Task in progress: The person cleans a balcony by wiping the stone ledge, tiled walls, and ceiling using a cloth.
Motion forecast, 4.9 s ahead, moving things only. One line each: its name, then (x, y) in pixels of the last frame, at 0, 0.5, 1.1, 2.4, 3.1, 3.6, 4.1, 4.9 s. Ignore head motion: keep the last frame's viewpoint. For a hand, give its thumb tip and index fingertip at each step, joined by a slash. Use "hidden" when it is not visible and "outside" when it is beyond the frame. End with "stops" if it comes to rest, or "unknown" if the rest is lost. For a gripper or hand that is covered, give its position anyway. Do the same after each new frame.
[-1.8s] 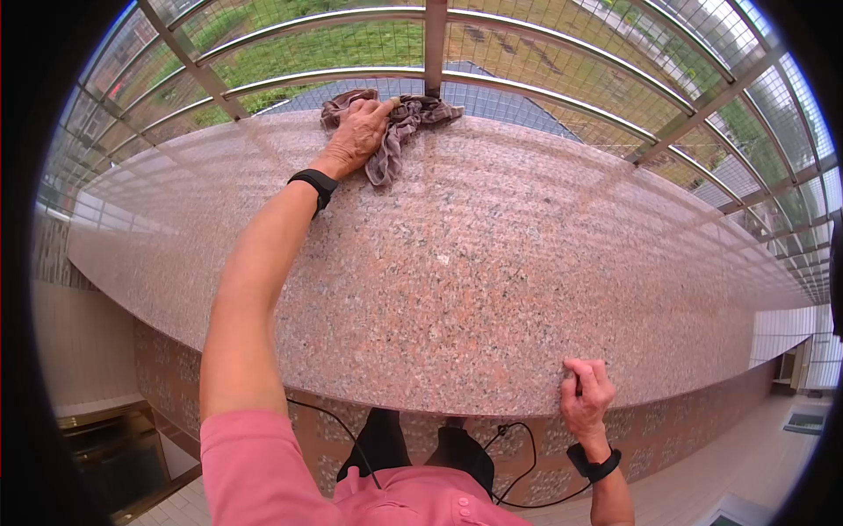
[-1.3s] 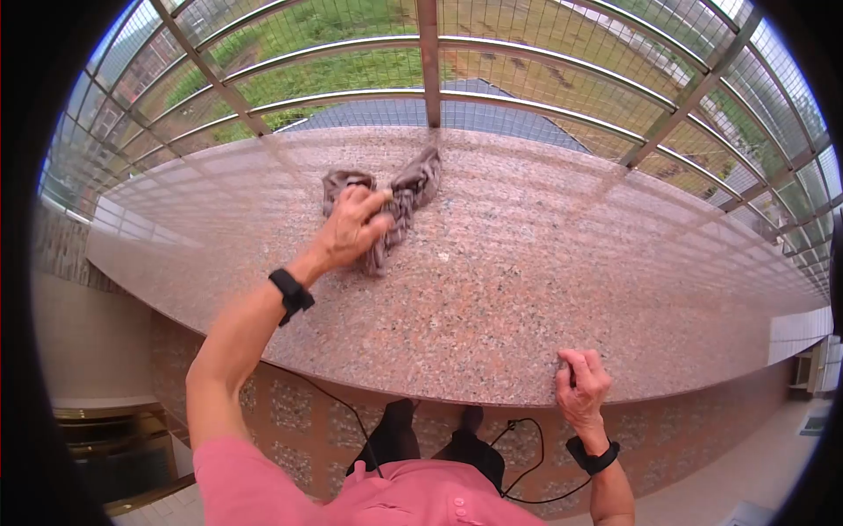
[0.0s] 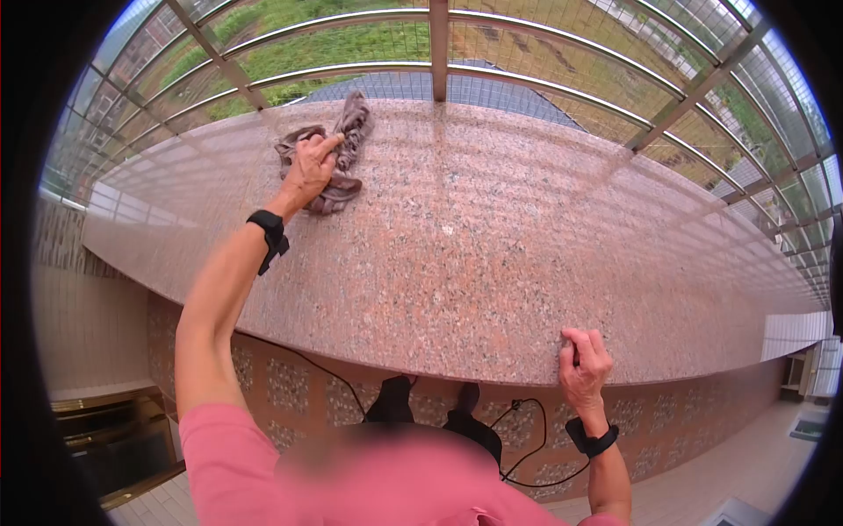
gray-brown striped cloth: (329, 158) (374, 282) (432, 278) (470, 324) (299, 301) (293, 304) (263, 317) (284, 181)
left hand: (330, 152)/(340, 135) (377, 307)/(388, 283) (439, 297)/(463, 277) (489, 354)/(500, 335) (302, 313)/(301, 293) (300, 317)/(296, 295) (191, 262)/(186, 246) (190, 264)/(183, 251)
right hand: (571, 342)/(568, 331) (569, 344)/(567, 333) (570, 343)/(570, 331) (570, 340)/(566, 332) (574, 337)/(567, 329) (516, 340)/(514, 331) (270, 339)/(247, 300) (279, 174)/(288, 140)

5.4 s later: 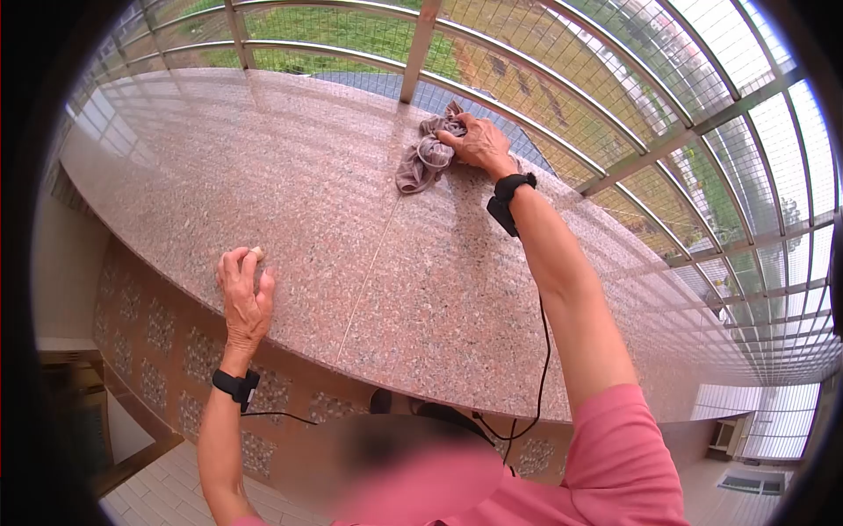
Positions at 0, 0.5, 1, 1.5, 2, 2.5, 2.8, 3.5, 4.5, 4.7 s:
gray-brown striped cloth: (433, 150) (424, 196) (402, 126) (371, 122) (350, 120) (353, 245) (386, 343) (451, 179) (357, 294) (339, 312)
right hand: (437, 133)/(460, 116) (423, 201)/(429, 174) (393, 116)/(406, 102) (359, 119)/(375, 98) (341, 116)/(343, 98) (347, 257)/(337, 216) (398, 376)/(368, 327) (471, 121)/(473, 111) (345, 305)/(345, 248) (315, 327)/(325, 276)

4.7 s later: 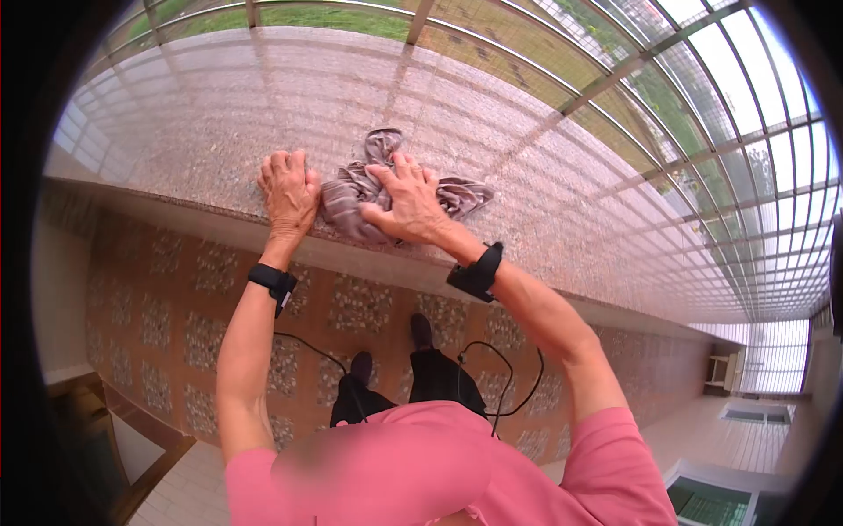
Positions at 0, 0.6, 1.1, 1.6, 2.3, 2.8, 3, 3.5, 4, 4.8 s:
gray-brown striped cloth: (385, 195) (422, 233) (580, 280) (597, 278) (395, 212) (363, 199) (359, 199) (277, 179) (309, 138) (366, 54)
left hand: (310, 169)/(300, 152) (299, 166)/(296, 147) (298, 163)/(293, 148) (304, 165)/(294, 152) (316, 163)/(308, 153) (222, 142)/(223, 133) (189, 146)/(183, 136) (197, 149)/(189, 137) (193, 152)/(188, 140) (191, 156)/(186, 144)
right hand: (363, 210)/(369, 166) (411, 245)/(412, 217) (592, 283)/(595, 265) (603, 270)/(615, 260) (356, 215)/(389, 175) (333, 217)/(353, 175) (334, 216)/(352, 174) (247, 225)/(235, 174) (313, 138)/(315, 105) (360, 40)/(375, 26)

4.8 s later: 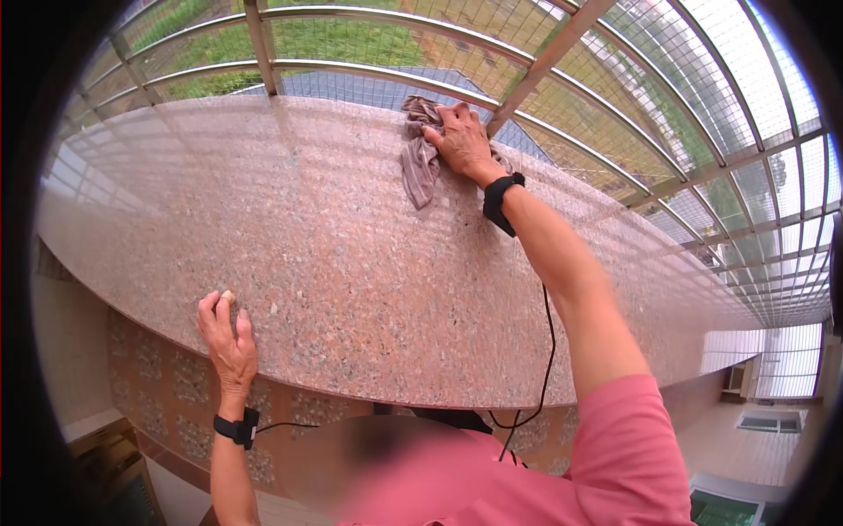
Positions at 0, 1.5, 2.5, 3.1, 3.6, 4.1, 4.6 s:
gray-brown striped cloth: (432, 147) (356, 136) (292, 214) (338, 133) (326, 145) (285, 317) (340, 376)
right hand: (424, 128)/(439, 105) (312, 133)/(330, 102) (272, 270)/(255, 242) (330, 111)/(350, 81) (331, 169)/(325, 154) (332, 352)/(311, 344) (383, 397)/(367, 389)

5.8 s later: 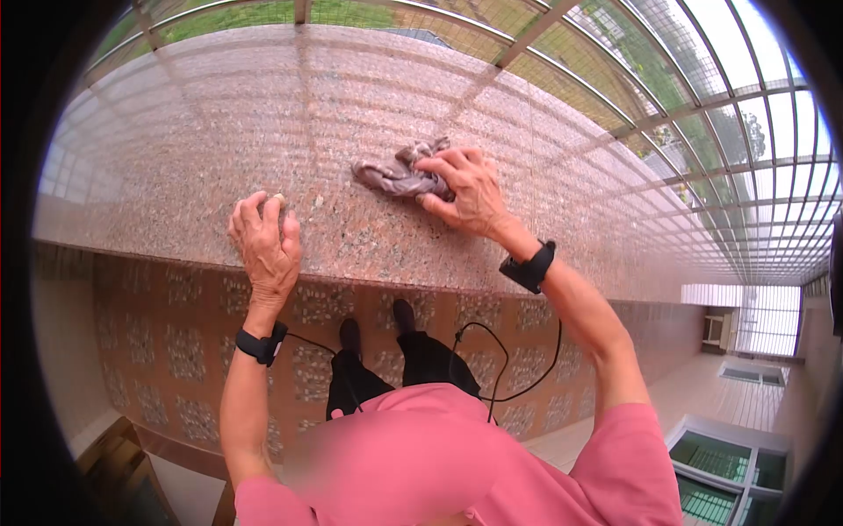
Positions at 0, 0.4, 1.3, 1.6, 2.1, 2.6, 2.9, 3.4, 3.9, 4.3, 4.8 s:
gray-brown striped cloth: (411, 175) (373, 271) (490, 224) (422, 230) (292, 216) (297, 170) (307, 79) (298, 51) (263, 53) (265, 42) (255, 66)
left hand: (287, 216)/(278, 196) (288, 213)/(281, 196) (288, 210)/(283, 195) (286, 212)/(283, 199) (184, 214)/(191, 200) (177, 218)/(168, 197) (181, 218)/(168, 199) (180, 220)/(167, 201) (182, 220)/(169, 200) (179, 221)/(167, 199) (175, 218)/(166, 199)
right hand: (423, 199)/(422, 164) (392, 298)/(389, 264) (460, 274)/(468, 225) (386, 286)/(394, 235) (270, 284)/(256, 229) (283, 210)/(270, 164) (286, 96)/(288, 66) (270, 56)/(283, 35) (235, 60)/(245, 37) (237, 44)/(246, 27) (228, 87)/(236, 57)

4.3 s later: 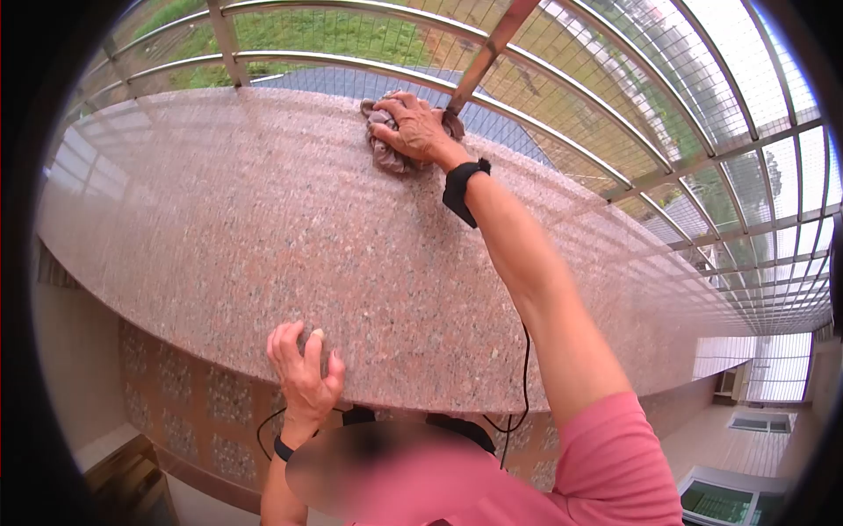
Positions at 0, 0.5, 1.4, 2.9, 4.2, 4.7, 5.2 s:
gray-brown striped cloth: (406, 134) (411, 177) (423, 292) (539, 382) (331, 341) (350, 282) (356, 180)
left hand: (331, 354)/(316, 331) (328, 352)/(317, 333) (327, 350)/(319, 334) (331, 348)/(321, 333) (330, 374)/(330, 339) (337, 296)/(352, 262) (348, 182)/(364, 154)
right hand: (372, 127)/(377, 102) (377, 196)/(380, 152) (390, 325)/(390, 278) (509, 398)/(531, 368) (430, 391)/(432, 375) (421, 392)/(427, 375) (422, 391)/(429, 373)

